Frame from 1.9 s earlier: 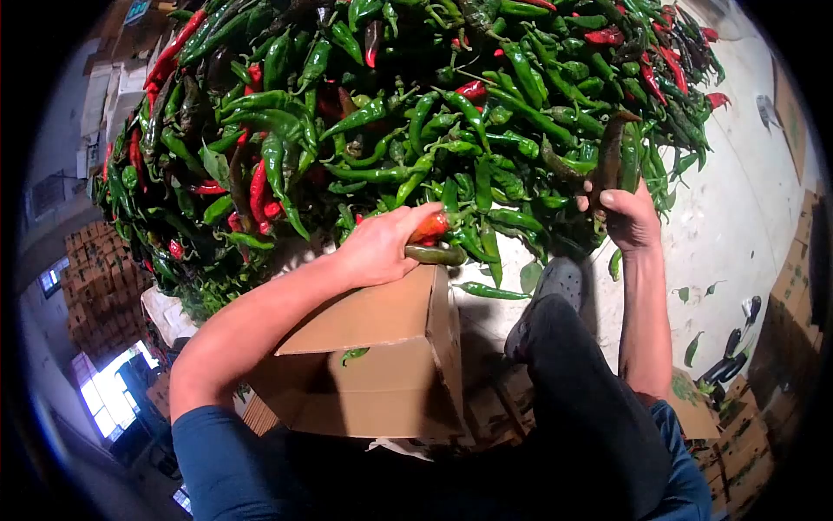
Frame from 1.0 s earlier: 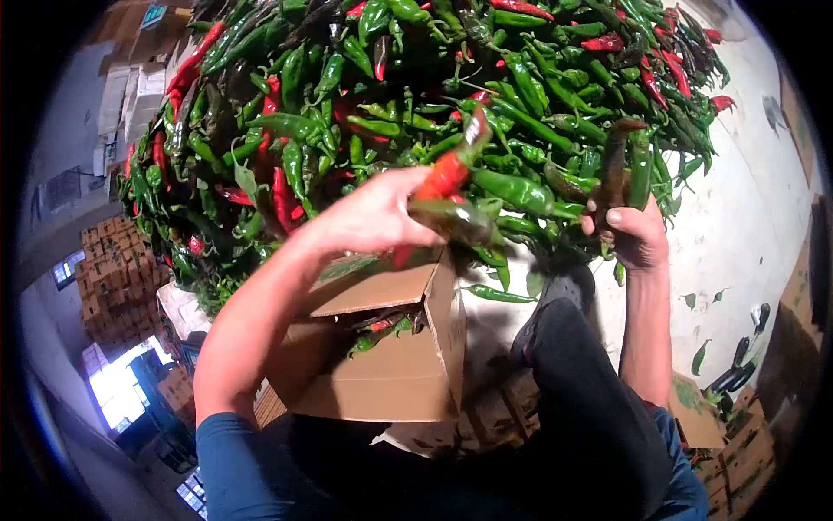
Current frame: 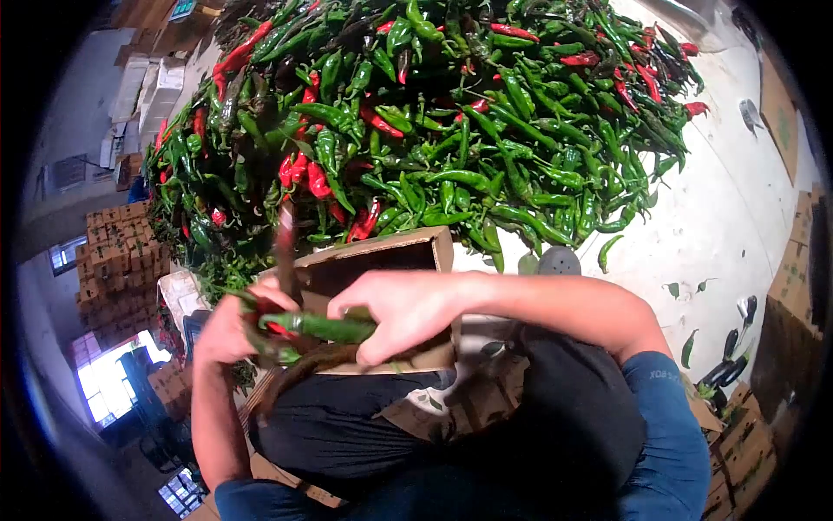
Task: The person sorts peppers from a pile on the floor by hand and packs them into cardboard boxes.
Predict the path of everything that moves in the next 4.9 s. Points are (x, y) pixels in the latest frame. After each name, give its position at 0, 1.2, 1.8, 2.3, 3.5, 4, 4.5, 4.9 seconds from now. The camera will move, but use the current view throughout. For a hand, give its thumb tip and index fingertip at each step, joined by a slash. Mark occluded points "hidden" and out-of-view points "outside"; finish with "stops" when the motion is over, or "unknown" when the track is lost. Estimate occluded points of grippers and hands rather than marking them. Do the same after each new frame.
bunch of red and brownish peppers: (271, 310) (381, 304) stops
handful of dark green and red peppers: hidden hidden (539, 195) (548, 207) (494, 109) (537, 149) (579, 165) (391, 176)
left hand: (285, 352)/(294, 310) (339, 306)/(343, 265) (349, 304)/(351, 265) (328, 310)/(324, 268) (306, 383)/(309, 339) (307, 383)/(315, 332) (318, 410)/(317, 351) (336, 431)/(342, 385)
right hand: (376, 358)/(346, 337) (507, 189)/(487, 155) (525, 194)/(534, 178) (540, 211)/(531, 204) (483, 108)/(473, 100) (519, 171)/(507, 161) (541, 169)/(524, 142) (331, 257)/(334, 194)

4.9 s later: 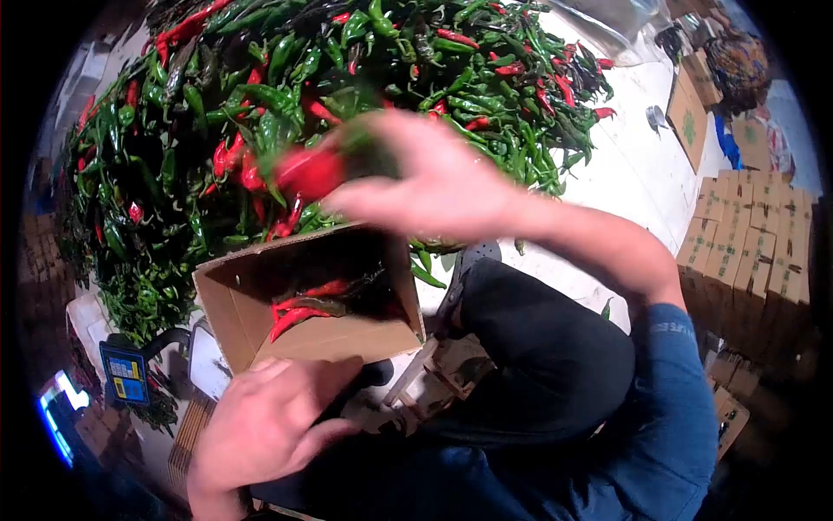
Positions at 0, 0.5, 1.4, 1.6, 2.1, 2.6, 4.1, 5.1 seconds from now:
handful of dark green and red peppers: (332, 163) (325, 317) (325, 317) (325, 317) hidden hidden hidden hidden
pair of curved red peppers: hidden (471, 126) (501, 158) (498, 147) (360, 254) (346, 251) hidden hidden
large red pepper with a blemished tip: (436, 109) (436, 109) (436, 109) (436, 109) (436, 109) (440, 106) (288, 241) (401, 220)
left hand: (341, 432)/(338, 374) (366, 439)/(364, 383) (364, 393)/(372, 336) (382, 396)/(377, 335) (372, 409)/(379, 349) (343, 371)/(338, 305) (290, 339)/(277, 301) (287, 304)/(287, 296)
right hand: (341, 212)/(332, 152) (453, 160)/(454, 148) (525, 170)/(502, 157) (518, 164)/(496, 151) (391, 241)/(373, 220) (434, 135)/(439, 112) (371, 74)/(352, 106) (305, 229)/(302, 230)

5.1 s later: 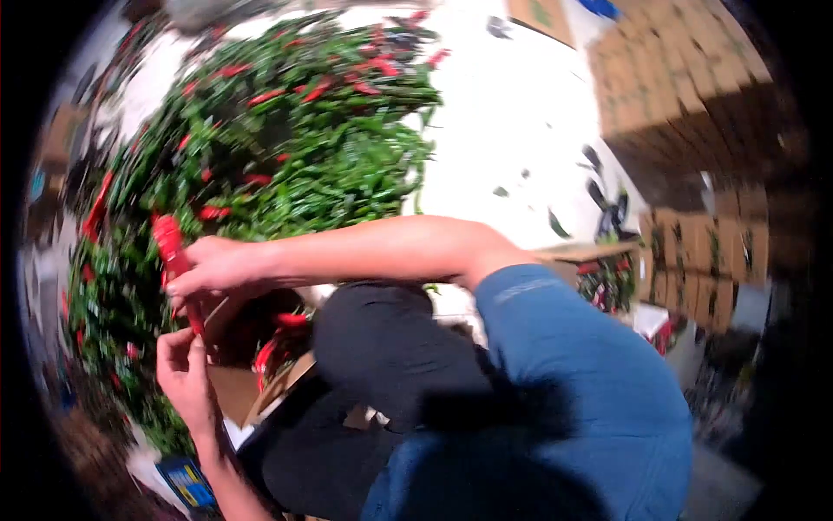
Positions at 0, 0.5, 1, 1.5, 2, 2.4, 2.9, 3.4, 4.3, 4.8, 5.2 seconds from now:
large red pepper with a blemished tip: (176, 264) (521, 176) (542, 192) (562, 209) stops
bunch of red peppers with a dark green one: hidden hidden hidden (249, 181) (296, 172) (288, 174) (259, 187) (289, 212) (299, 234) (336, 183) (310, 212)
left hand: (193, 335)/(193, 332) (280, 364)/(261, 332) (252, 344)/(230, 306) (274, 384)/(259, 344) (280, 393)/(270, 354) (289, 388)/(279, 352) (281, 371)/(274, 326) (288, 367)/(281, 316) (290, 337)/(283, 298) (293, 337)/(288, 295) (289, 337)/(281, 298)
right hand: (176, 291)/(181, 293) (534, 184)/(538, 181) (297, 188)/(299, 172) (254, 191)/(258, 170) (296, 181)/(293, 179) (280, 186)/(286, 183) (266, 190)/(259, 188) (294, 203)/(292, 200) (312, 235)/(311, 231) (324, 192)/(325, 187) (313, 223)/(310, 213)

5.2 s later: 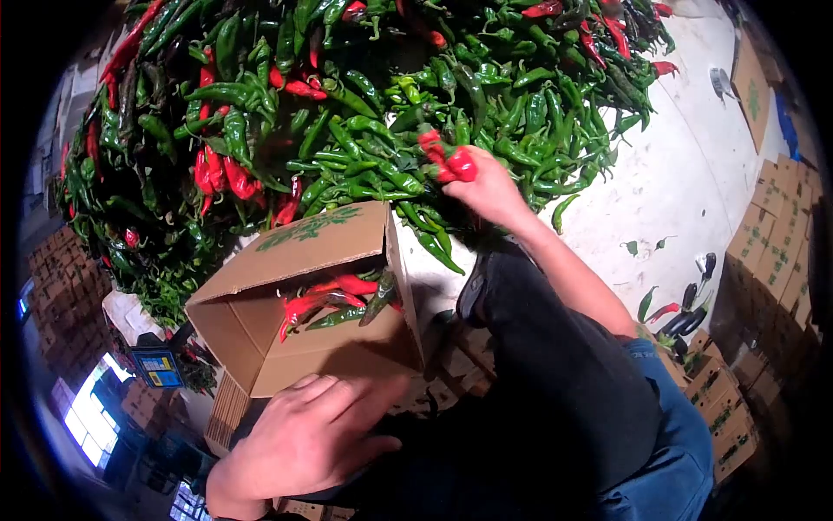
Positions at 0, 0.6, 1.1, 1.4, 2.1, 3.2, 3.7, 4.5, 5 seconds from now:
bunch of red peppers with a dark green one: (446, 159) (471, 155) (294, 337) (303, 310) hidden (383, 298) hidden hidden hidden
stubby red pepper with a green stem: hidden hidden (286, 371) (249, 356) (264, 342) (619, 245) hidden hidden hidden
red and dark brown pepper: hidden hidden hidden hidden hidden hidden hidden (553, 9) (529, 18)
left hand: (389, 449)/(395, 387) (382, 460)/(389, 397) (382, 462)/(389, 404) (390, 475)/(400, 419) (393, 474)/(410, 420) (368, 439)/(381, 384) (353, 397)/(345, 341) (345, 394)/(341, 335) (356, 400)/(353, 335)
right hand: (449, 185)/(450, 167) (463, 170)/(461, 164) (333, 335)/(323, 322) (331, 333)/(254, 280) (290, 326)/(256, 308) (607, 251)/(615, 250) (607, 275)/(617, 273) (568, 111)/(581, 89) (542, 6)/(586, 5)

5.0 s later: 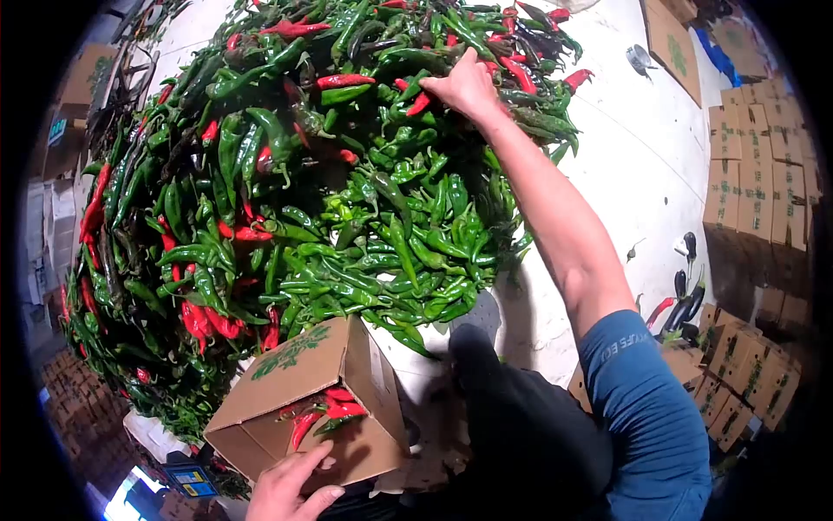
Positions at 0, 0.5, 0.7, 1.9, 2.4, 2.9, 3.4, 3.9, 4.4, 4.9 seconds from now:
red and dark brown pepper: (423, 99) (438, 143) (431, 165) (451, 260) (378, 337) (295, 422) stops
bunch of slender red peppers: hidden hidden hidden hidden hidden hidden hidden (433, 177) (487, 244) (406, 166)
left hand: (341, 492)/(327, 447) (338, 486)/(325, 441) (341, 490)/(326, 444) (330, 486)/(316, 446) (179, 460)/(168, 434) (276, 479)/(262, 447) (298, 476)/(282, 438) (299, 458)/(284, 422) (290, 461)/(277, 427) (294, 466)/(280, 430)
right hand: (429, 84)/(472, 59) (453, 143)/(456, 126) (449, 163)/(445, 142) (467, 256)/(457, 236) (313, 490)/(267, 465) (449, 164)/(452, 153) (449, 162)/(455, 133) (450, 207)/(461, 168) (515, 272)/(506, 254) (428, 163)/(411, 133)

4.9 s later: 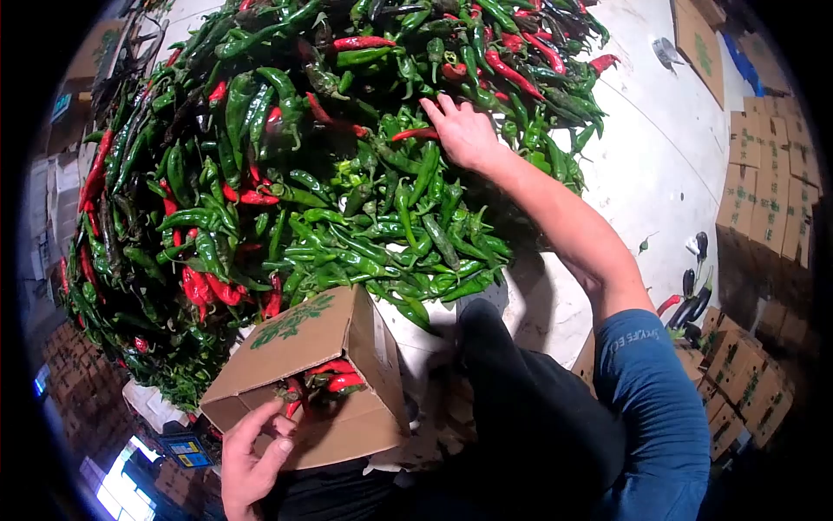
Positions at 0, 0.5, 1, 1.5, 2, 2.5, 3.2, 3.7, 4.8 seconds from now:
bunch of slender red peppers: (423, 134) (415, 129) (447, 124) (501, 131) (440, 141) (231, 482) (320, 392) stops
handful of red and dark peppers: hidden hidden hidden hidden hidden (409, 187) (452, 110) (506, 81) (333, 394)
left hand: (289, 443)/(277, 405) (297, 438)/(283, 400) (286, 434)/(274, 399) (305, 429)/(294, 398) (297, 424)/(285, 394) (160, 415)/(149, 386) (253, 437)/(239, 402) (245, 426)/(232, 392) (254, 421)/(249, 393)
right hand: (446, 133)/(430, 100) (436, 124)/(428, 101) (463, 136)/(462, 112) (525, 149)/(477, 106) (434, 171)/(421, 128) (291, 458)/(215, 404) (458, 137)/(466, 130) (457, 88)/(455, 85) (482, 83)/(470, 52)

